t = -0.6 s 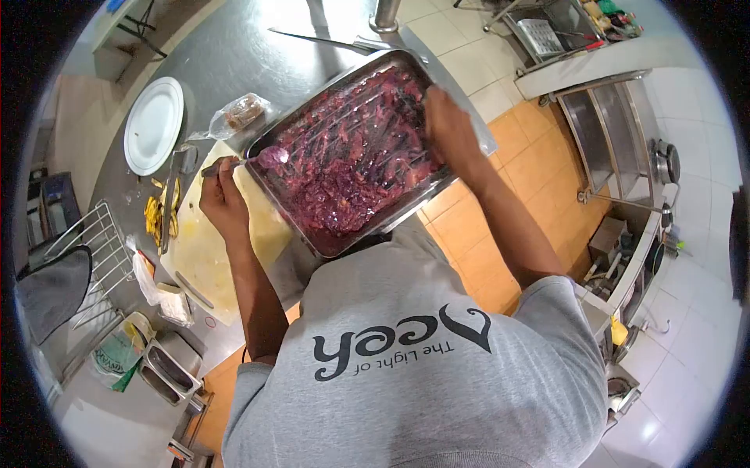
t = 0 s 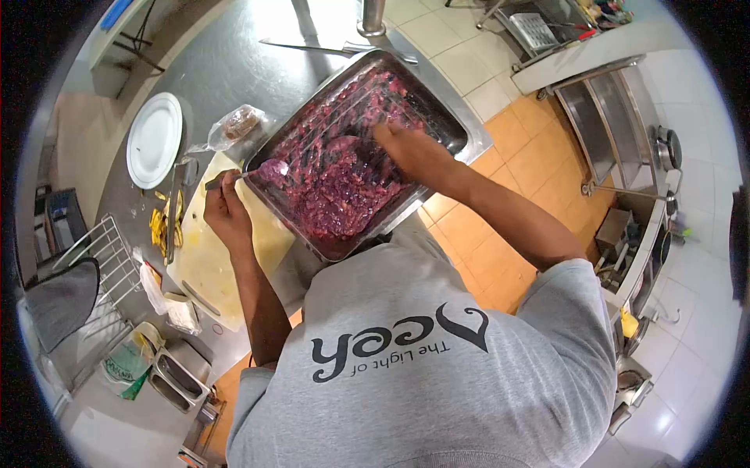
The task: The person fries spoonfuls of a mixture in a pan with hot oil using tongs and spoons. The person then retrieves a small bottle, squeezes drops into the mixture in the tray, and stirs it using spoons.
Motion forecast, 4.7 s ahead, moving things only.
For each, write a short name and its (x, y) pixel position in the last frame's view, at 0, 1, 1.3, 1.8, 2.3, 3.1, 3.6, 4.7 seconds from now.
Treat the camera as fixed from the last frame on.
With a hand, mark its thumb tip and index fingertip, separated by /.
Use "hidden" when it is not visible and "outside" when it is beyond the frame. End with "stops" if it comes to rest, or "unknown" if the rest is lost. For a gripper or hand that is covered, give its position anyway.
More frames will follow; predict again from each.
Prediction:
metal spoon: (251, 173) (281, 200) (286, 211) (289, 214) (288, 213) (260, 189) (285, 216) (294, 211)
metal spoon: (366, 132) (427, 164) (428, 158) (424, 164) (364, 183) (368, 172) (379, 199) (371, 224)
left hand: (226, 177)/(233, 173) (260, 203)/(265, 196) (268, 212)/(274, 204) (271, 217)/(276, 209) (274, 211)/(279, 207) (241, 189)/(247, 184) (270, 210)/(271, 209) (281, 203)/(281, 213)
right hand: (392, 128)/(388, 119) (445, 193)/(444, 174) (447, 175)/(447, 163) (454, 177)/(441, 162) (391, 195)/(383, 186) (397, 190)/(390, 185) (408, 214)/(398, 204) (391, 221)/(391, 220)

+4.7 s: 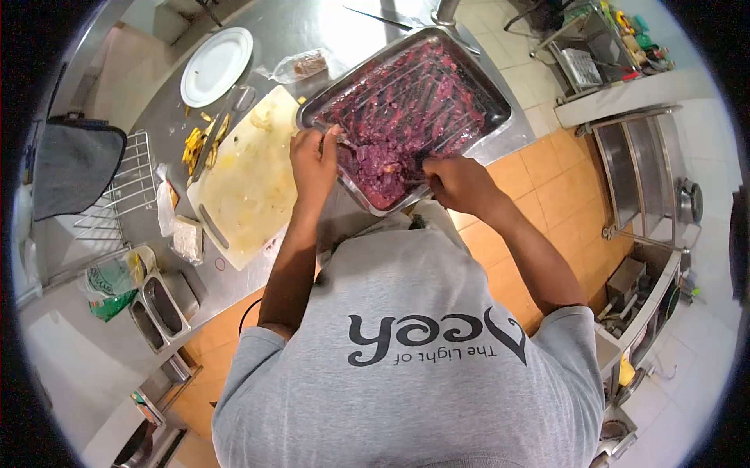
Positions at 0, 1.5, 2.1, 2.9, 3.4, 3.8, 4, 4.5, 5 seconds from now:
metal spoon: (345, 143) (344, 127) (335, 142) (334, 140) (333, 140) (358, 139) (364, 143) (331, 133) (331, 133)
metal spoon: (416, 173) (412, 149) (414, 167) (414, 186) (424, 145) (440, 147) (424, 164) (403, 174) (407, 156)
left hand: (335, 131)/(331, 142) (334, 117)/(335, 118) (319, 137)/(323, 136) (318, 136)/(320, 135) (311, 136)/(318, 132) (345, 132)/(348, 132) (346, 132)/(350, 132) (321, 127)/(323, 128) (325, 125)/(327, 130)
right hand: (436, 175)/(436, 174) (443, 170)/(435, 160) (434, 174)/(434, 167) (439, 195)/(431, 185) (438, 150)/(438, 148) (463, 159)/(465, 157) (447, 174)/(447, 173) (415, 181)/(417, 177) (432, 175)/(425, 167)

